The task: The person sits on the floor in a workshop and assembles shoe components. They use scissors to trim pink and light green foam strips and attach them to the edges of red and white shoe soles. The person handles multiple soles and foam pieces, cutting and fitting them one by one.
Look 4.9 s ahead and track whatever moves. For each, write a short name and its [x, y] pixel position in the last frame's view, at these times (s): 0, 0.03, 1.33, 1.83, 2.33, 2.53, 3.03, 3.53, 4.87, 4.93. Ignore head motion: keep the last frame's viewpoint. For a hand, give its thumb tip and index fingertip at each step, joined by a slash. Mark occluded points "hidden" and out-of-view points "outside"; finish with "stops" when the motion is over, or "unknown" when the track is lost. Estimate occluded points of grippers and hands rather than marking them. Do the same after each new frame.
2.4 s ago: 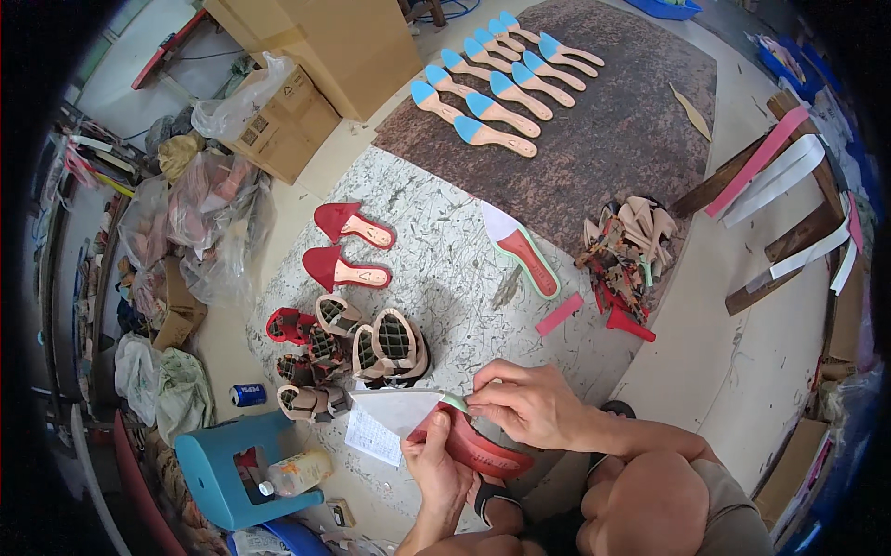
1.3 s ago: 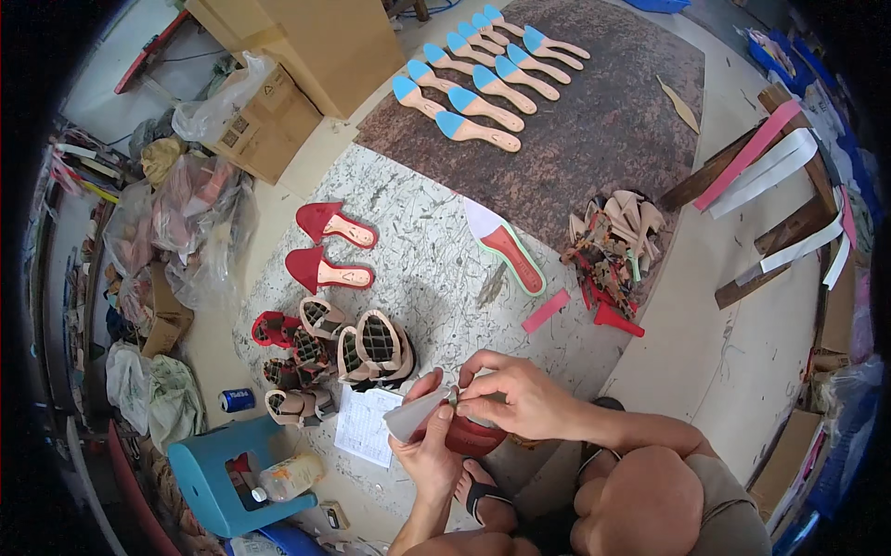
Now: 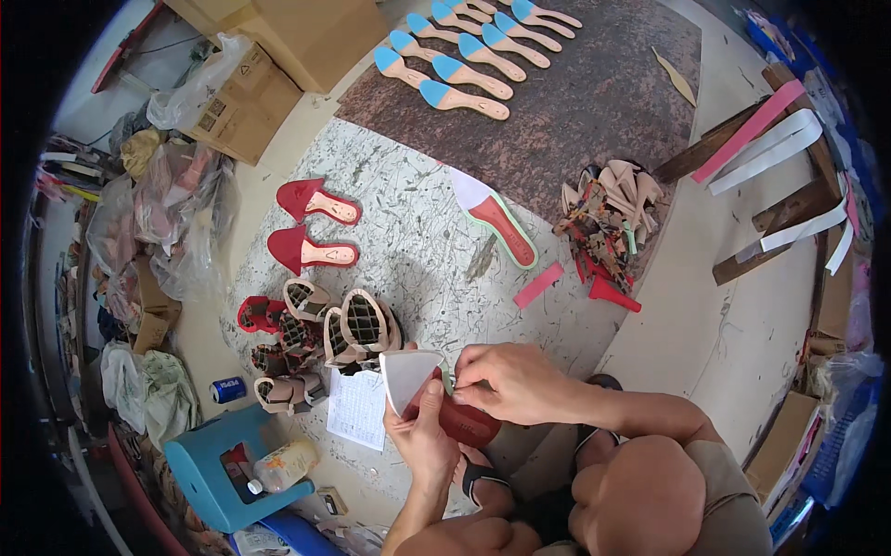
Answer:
red and white pointed shoe sole: [437, 403] [437, 403] [429, 395] [420, 400] [422, 410] [423, 412] [411, 405] [420, 396] [375, 381] [373, 378]
light green foam strip: [451, 382] [451, 382] [464, 370] [470, 384] [462, 407] [454, 401] [438, 390] [446, 383] [409, 398] [407, 392]
orange-handled scissors: [506, 426] [506, 426] [506, 426] [506, 426] [506, 426] [506, 426] hidden hidden [466, 409] [470, 408]
left hand: [438, 384]/[410, 357] [440, 384]/[412, 356] [439, 382]/[424, 366] [431, 392]/[417, 370] [445, 403]/[421, 372] [443, 403]/[415, 370] [425, 390]/[390, 362] [429, 385]/[401, 355] [386, 384]/[408, 389] [379, 380]/[400, 384]
right hand: [464, 396]/[469, 390] [464, 396]/[469, 390] [472, 384]/[476, 395] [493, 395]/[457, 370] [461, 402]/[460, 401] [466, 412]/[462, 402] [459, 411]/[465, 404] [450, 394]/[460, 389] [482, 432]/[482, 421] [487, 434]/[474, 421]

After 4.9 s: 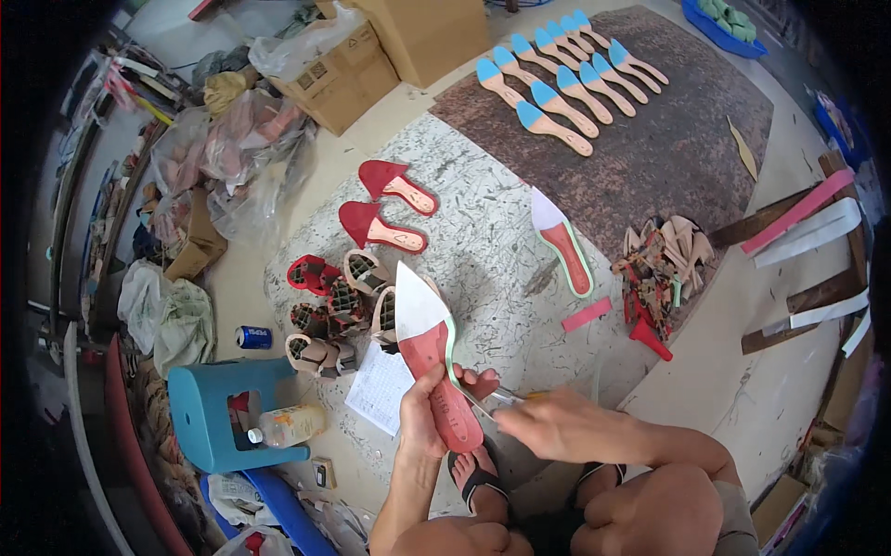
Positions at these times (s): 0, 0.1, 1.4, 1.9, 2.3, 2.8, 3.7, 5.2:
red and white pointed shoe sole: [429, 359] [427, 355] [389, 359] [428, 348] [486, 350] [491, 351] [492, 401] [484, 381]
light green foam strip: [457, 382] [457, 376] [451, 379] [472, 371] [514, 376] [520, 378] [524, 399] [491, 400]
orange-handled scissors: [518, 400] [521, 400] [521, 400] [536, 407] [549, 413] stops
left hand: [438, 365]/[458, 374] [432, 359]/[452, 367] [377, 350]/[403, 350] [422, 348]/[460, 356] [478, 353]/[505, 371] [472, 353]/[503, 350] [491, 411]/[488, 387] [474, 401]/[462, 356]
right hand: [518, 430]/[521, 420] [521, 433]/[513, 418] [499, 439]/[494, 413] [503, 400]/[516, 398] [508, 341]/[513, 346] [516, 308]/[519, 295] [545, 409]/[560, 390] [573, 375]/[578, 353]

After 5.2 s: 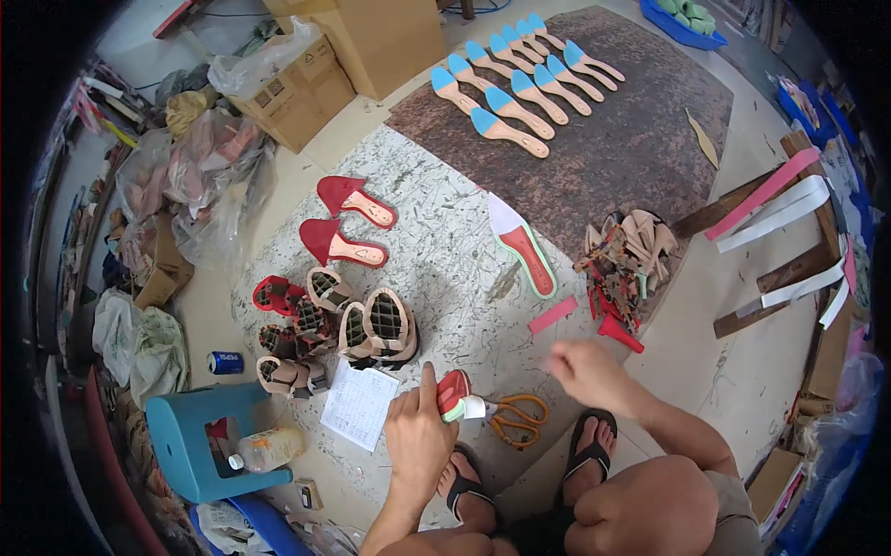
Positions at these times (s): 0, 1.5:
red and white pointed shoe sole: [452, 391] [465, 413]
light green foam strip: [461, 409] [482, 401]
left hand: [445, 411]/[428, 367] [448, 430]/[436, 427]
right hand: [541, 377]/[544, 355] [517, 383]/[503, 380]

